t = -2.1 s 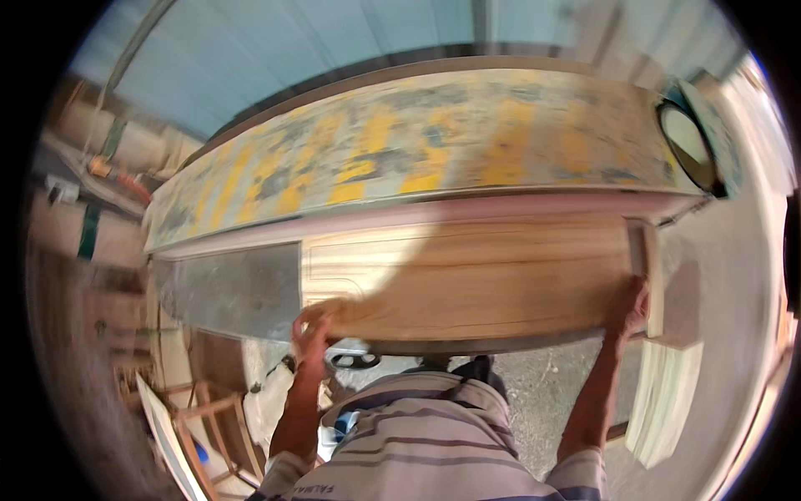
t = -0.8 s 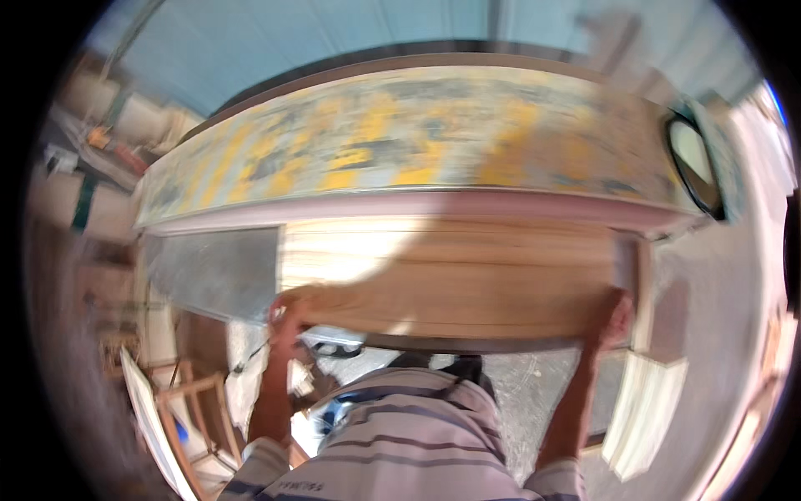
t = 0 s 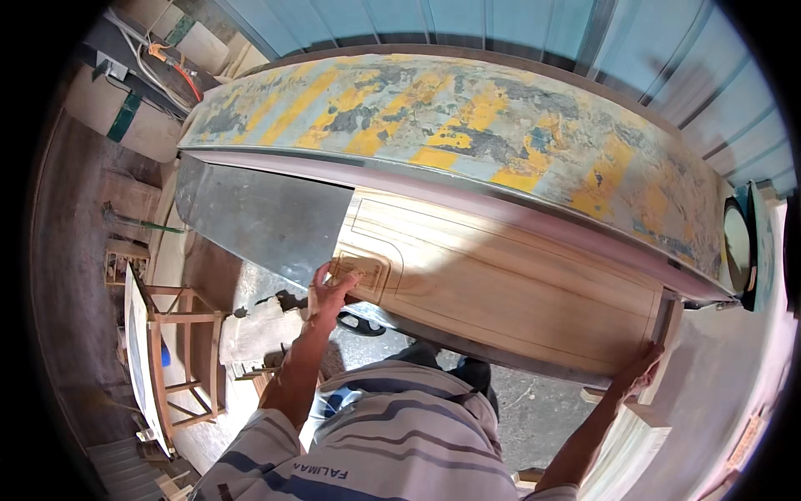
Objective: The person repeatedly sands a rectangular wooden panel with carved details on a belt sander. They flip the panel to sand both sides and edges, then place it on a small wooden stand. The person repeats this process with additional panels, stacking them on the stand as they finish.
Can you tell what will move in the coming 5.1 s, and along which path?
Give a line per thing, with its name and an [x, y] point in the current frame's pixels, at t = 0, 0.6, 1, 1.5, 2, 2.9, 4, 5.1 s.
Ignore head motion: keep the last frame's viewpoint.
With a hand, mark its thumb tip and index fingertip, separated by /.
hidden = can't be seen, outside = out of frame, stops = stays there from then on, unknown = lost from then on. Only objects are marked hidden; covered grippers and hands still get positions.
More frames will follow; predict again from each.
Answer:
carved rectangular wooden panel: [511, 283] [470, 275] [429, 305] [439, 298] [465, 287] [432, 310] [480, 323] [480, 318]
left hand: [354, 276]/[334, 264] [305, 257]/[297, 246] [263, 286]/[261, 289] [258, 248]/[273, 245] [278, 230]/[288, 220] [249, 247]/[255, 228] [229, 233]/[240, 221] [235, 228]/[247, 214]
right hand: [660, 348]/[652, 340] [618, 336]/[610, 329] [567, 348]/[575, 342] [600, 341]/[600, 333] [653, 358]/[657, 337] [691, 360]/[682, 335] [621, 383]/[654, 372] [682, 359]/[673, 326]

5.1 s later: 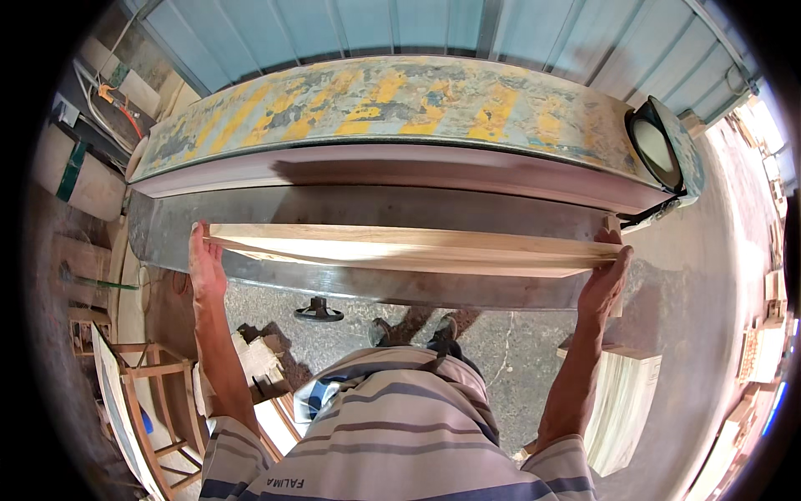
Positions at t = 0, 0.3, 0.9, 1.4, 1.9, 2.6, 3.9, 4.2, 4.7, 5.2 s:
carved rectangular wooden panel: [416, 250] [416, 247] [412, 263] [421, 264] [426, 244] [409, 230] [408, 225] [448, 231] [438, 225] [471, 238]
left hand: [194, 230]/[202, 222] [197, 232]/[203, 222] [250, 243]/[243, 236] [261, 262]/[247, 257] [268, 270]/[257, 268] [241, 253]/[233, 252] [311, 235]/[307, 235] [324, 229]/[318, 228] [342, 221]/[335, 217] [342, 220]/[334, 215]
right hand: [631, 252]/[612, 231] [590, 262]/[592, 245] [563, 283]/[566, 300] [569, 285]/[576, 281] [575, 271]/[575, 269] [532, 258]/[536, 258] [528, 253]/[532, 253] [575, 256]/[574, 260] [557, 252]/[556, 254] [585, 258]/[583, 260]

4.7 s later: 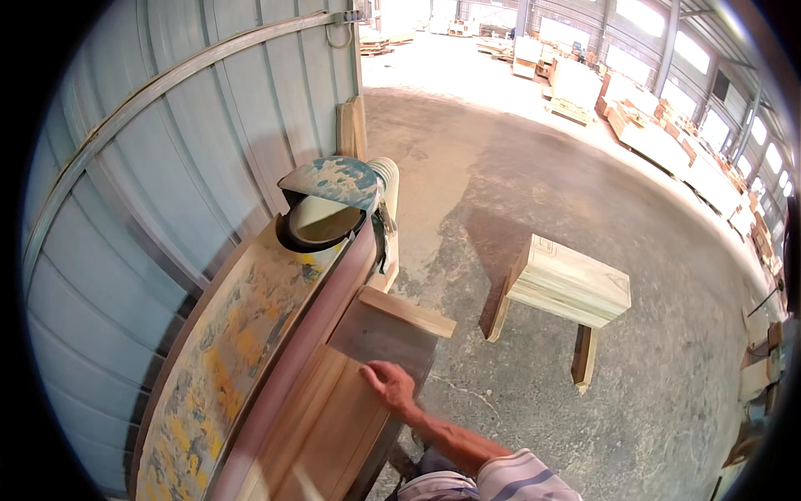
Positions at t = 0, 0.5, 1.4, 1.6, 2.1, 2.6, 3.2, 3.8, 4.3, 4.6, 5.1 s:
carved rectangular wooden panel: [307, 448] [328, 429] [318, 450] [315, 457] [305, 481] outside outside outside outside outside [325, 495]
right hand: [365, 372]/[371, 366] [383, 344]/[387, 341] [398, 324]/[392, 335] [391, 330]/[392, 327] [370, 383]/[371, 376] [417, 407]/[420, 403] [378, 353]/[386, 354] [386, 349]/[378, 332] [371, 384]/[360, 364] [363, 384]/[358, 371] [383, 370]/[398, 372]

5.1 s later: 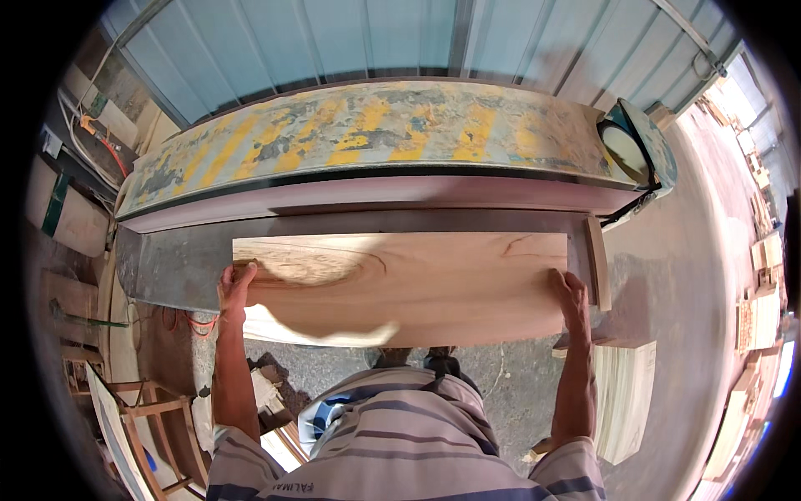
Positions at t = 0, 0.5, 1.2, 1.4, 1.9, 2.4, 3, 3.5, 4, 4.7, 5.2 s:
carved rectangular wooden panel: [400, 288] [408, 285] [412, 264] [412, 257] [396, 259] [395, 256] [433, 248] [428, 251] [407, 254] [426, 257] [415, 260]
left hand: [251, 265]/[243, 262] [243, 312]/[227, 307] [275, 297]/[260, 297] [278, 290]/[260, 291] [249, 293]/[236, 293] [230, 290]/[224, 288] [275, 281]/[272, 285] [278, 275]/[278, 281] [234, 283]/[232, 284] [287, 289]/[269, 291] [271, 292]/[257, 291]
right hand: [557, 274]/[558, 288] [559, 288]/[565, 284] [570, 267]/[563, 265] [569, 258]/[558, 261] [543, 262]/[534, 264] [517, 266]/[517, 266] [556, 261]/[552, 263] [556, 260]/[552, 261] [533, 267]/[531, 267] [580, 262]/[568, 264] [570, 264]/[559, 264]

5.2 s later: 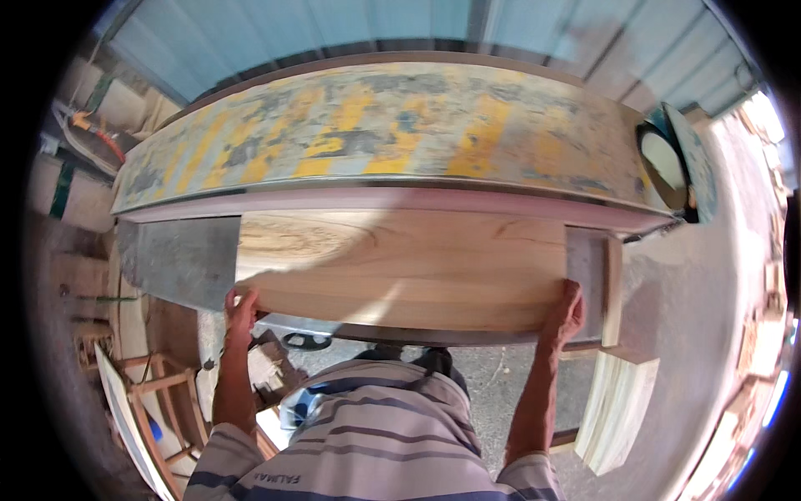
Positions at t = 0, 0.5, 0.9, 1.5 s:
left hand: [254, 291]/[242, 286] [246, 291]/[234, 285] [263, 292]/[248, 289] [274, 296]/[257, 291]
right hand: [580, 289]/[568, 285] [566, 291]/[559, 286] [592, 286]/[576, 286] [604, 286]/[592, 285]

